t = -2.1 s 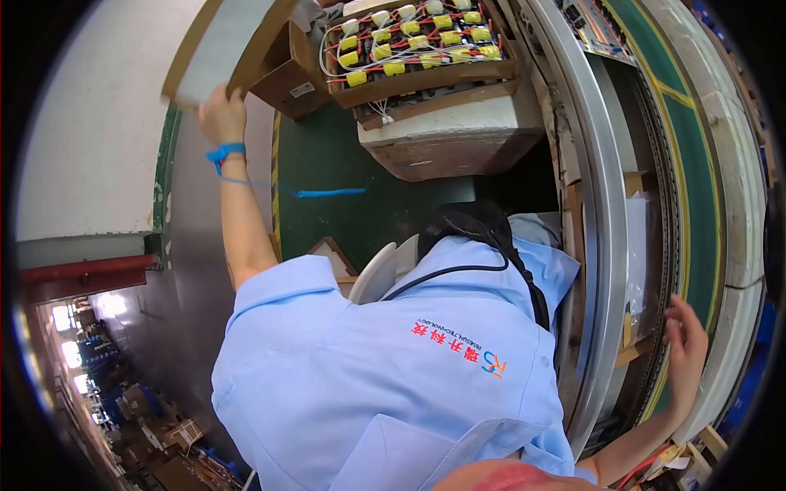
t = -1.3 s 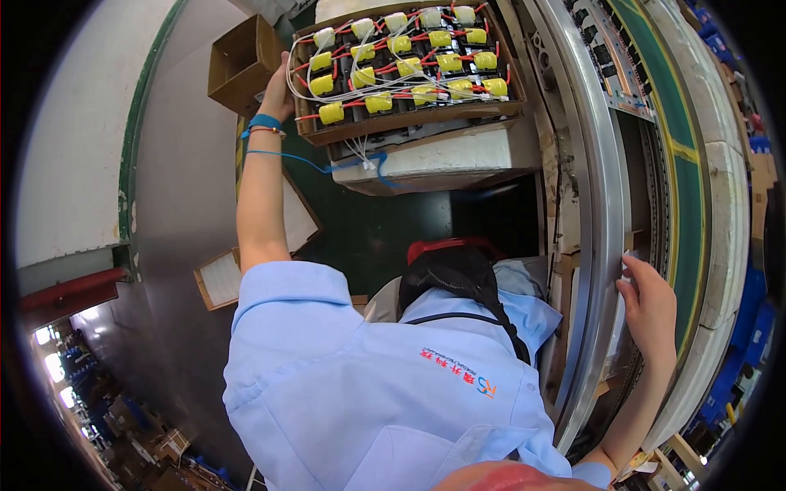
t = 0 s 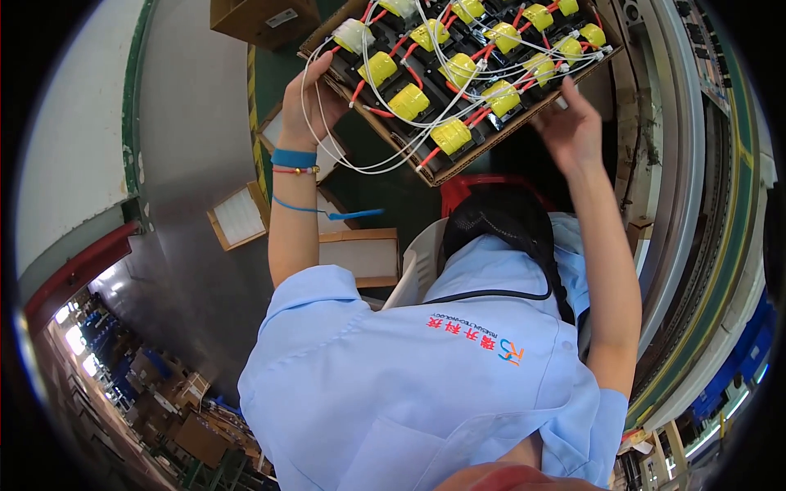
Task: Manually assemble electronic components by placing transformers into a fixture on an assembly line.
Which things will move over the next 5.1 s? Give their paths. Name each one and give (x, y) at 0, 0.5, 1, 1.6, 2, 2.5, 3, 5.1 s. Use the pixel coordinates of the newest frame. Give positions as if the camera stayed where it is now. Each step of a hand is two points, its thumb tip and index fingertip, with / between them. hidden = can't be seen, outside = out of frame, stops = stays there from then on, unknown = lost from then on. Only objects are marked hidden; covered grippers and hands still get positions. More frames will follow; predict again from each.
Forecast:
cardboard tray of transformers: (464, 64) (463, 51) (497, 74) (706, 221) (710, 320) (699, 330) (713, 336) (703, 362)
yellow transformer with red leads: (377, 69) (372, 75) (396, 134) (676, 326) (713, 310) (691, 325) (705, 339) (705, 352)
yellow transformer with bent red leads: (409, 103) (401, 110) (423, 183) (633, 387) (689, 340) (676, 351) hidden (693, 371)
yellow transformer with red leads: (451, 135) (441, 145) (459, 224) (612, 422) (664, 364) (660, 373) hidden (681, 389)
white transformer with long white wires: (352, 36) (350, 42) (376, 84) (743, 239) (740, 291) (712, 303) (720, 318) (720, 330)
left hand: (317, 50)/(346, 38) (323, 74)/(328, 69) (312, 103)/(316, 84) (541, 19)/outside (729, 289)/(739, 259) (711, 334)/(720, 290) (703, 334)/(704, 294) unknown
right hand: (567, 78)/(546, 74) (572, 88)/(574, 86) (586, 145)/(586, 123) (683, 364)/(706, 326) (685, 400)/(687, 397) (692, 383)/(693, 377) (682, 367)/(696, 355) (604, 283)/(602, 283)

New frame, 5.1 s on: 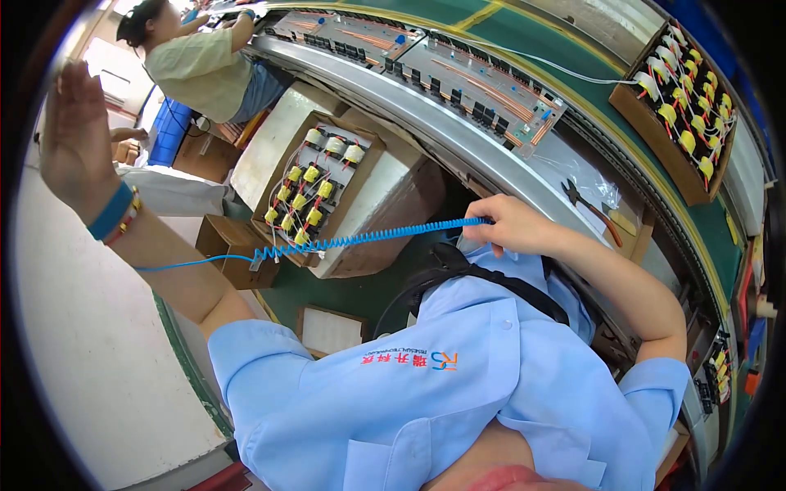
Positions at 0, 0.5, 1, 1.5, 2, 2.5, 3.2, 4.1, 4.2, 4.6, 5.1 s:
circuit board with copper bars: (481, 92) (481, 92) (481, 92) (481, 92) (481, 92) (485, 95) (600, 186) (604, 195) stops
left hand: (60, 119)/(79, 81) (421, 184)/(429, 176) (383, 162)/(390, 164) (449, 203)/(458, 201) (449, 191)/(450, 191) (466, 82)/(459, 57) (590, 200)/(600, 175) (658, 44)/(654, 47) (619, 8)/(613, 14) (586, 36)/(573, 21) (645, 65)/(654, 56)
right hand: (467, 235)/(472, 236) (397, 309)/(399, 303) (416, 293)/(394, 281) (489, 253)/(493, 213) (494, 265)/(497, 228) (697, 209)/(676, 133) (707, 181)/(701, 145) unknown

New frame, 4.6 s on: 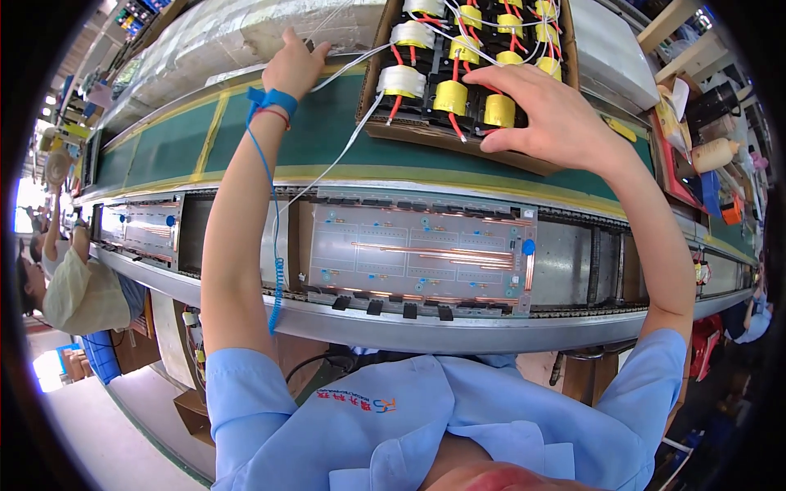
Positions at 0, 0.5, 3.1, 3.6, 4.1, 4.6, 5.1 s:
yellow transformer with red leads: (450, 98) (450, 98) (341, 251) (403, 249) (423, 254) (433, 256) (438, 259)
yellow transformer with bent red leads: (499, 110) (521, 95) hidden hidden hidden (524, 252) (509, 253)
left hand: (333, 48)/(313, 40) (394, 45)/(401, 23) (318, 271)/(351, 219) (382, 266)/(433, 217) (408, 277)/(439, 212) (421, 278)/(455, 219) (418, 285)/(434, 208)
right hand: (490, 133)/(488, 88) (513, 85)/(517, 79) unknown

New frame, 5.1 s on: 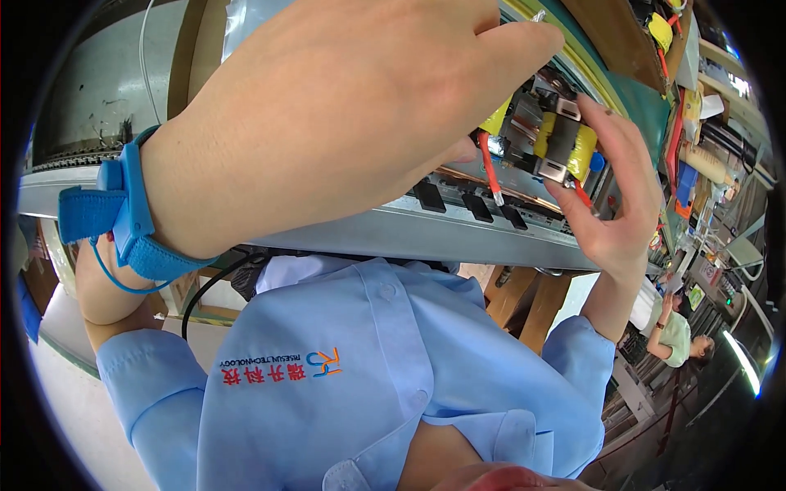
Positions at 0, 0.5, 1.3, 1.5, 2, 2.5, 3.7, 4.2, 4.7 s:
yellow transformer with red leads: (494, 113) (481, 100) (483, 108) (487, 98) stops
yellow transformer with bent red leads: (565, 142) (545, 137) stops
yellow transformer with red leads: hidden hidden (678, 48) (678, 48) (678, 48) (678, 48) (654, 31) (705, 40) hidden
white transformer with long white wires: hidden hidden hidden hidden hidden hidden (653, 79) (633, 60) (725, 144)
left hand: (426, 147)/(503, 23) (448, 162)/(551, 59) (435, 143)/(521, 9) unknown
right hand: (562, 178)/(578, 103) (547, 168)/(545, 102) unknown

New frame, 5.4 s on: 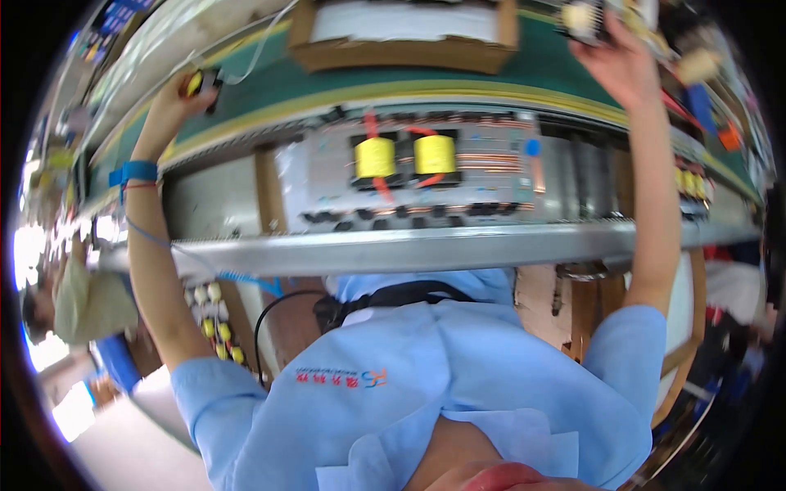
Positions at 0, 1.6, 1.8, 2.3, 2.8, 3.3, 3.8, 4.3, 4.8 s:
yellow transformer with red leads: (199, 85) (313, 157) (309, 160) (323, 162) (316, 165) (325, 159) (334, 165) (325, 165) (312, 159)
white transformer with long white wires: (583, 20) hidden (565, 45) (580, 45) (520, 96) (498, 109) (613, 33) (493, 11) (585, 257)
left hand: (212, 93)/(206, 78) (311, 193)/(329, 131) (314, 191)/(327, 124) (327, 190)/(333, 129) (330, 196)/(331, 132) (288, 193)/(309, 128) (304, 183)/(324, 125) (312, 187)/(321, 127) (320, 194)/(330, 132)

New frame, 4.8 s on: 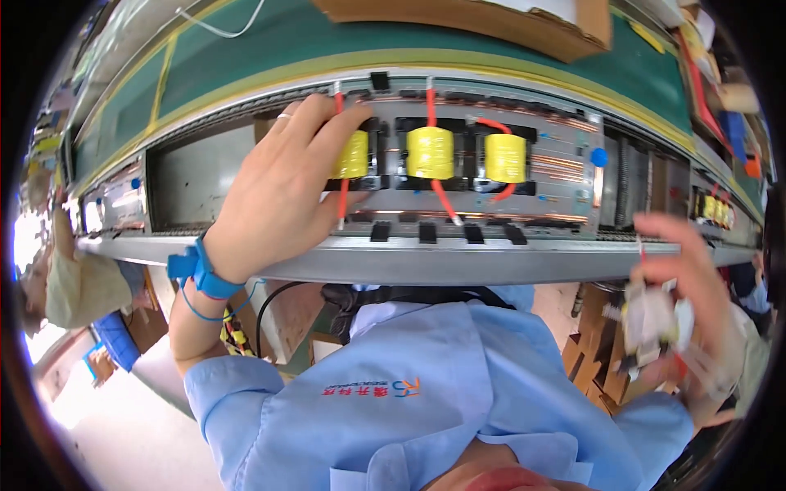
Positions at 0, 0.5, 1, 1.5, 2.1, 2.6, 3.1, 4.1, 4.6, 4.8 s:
yellow transformer with red leads: (351, 155) (357, 154) (366, 150) (357, 147) (357, 155) (360, 155) (361, 154) (347, 146) (339, 140) (341, 133)
white transformer with long white wires: (651, 319) (560, 261) (560, 257) (570, 237) (609, 167) (595, 164) (591, 170) (561, 159) (552, 164) hidden
left hand: (348, 188)/(369, 111) (349, 188)/(376, 109) (337, 179)/(383, 106) (351, 179)/(381, 106) (357, 190)/(377, 111) (345, 192)/(373, 112) (346, 189)/(376, 111) (345, 181)/(373, 111) (341, 174)/(363, 108) (343, 164)/(365, 103)
right hand: (628, 381)/(641, 275) (562, 329)/(550, 216) (560, 319)/(544, 208) (577, 291)/(569, 185) (602, 216)/(611, 125) (581, 213)/(598, 123) (590, 204)/(588, 129) (569, 190)/(557, 122) (563, 185)/(563, 129) (567, 183)/(568, 130)

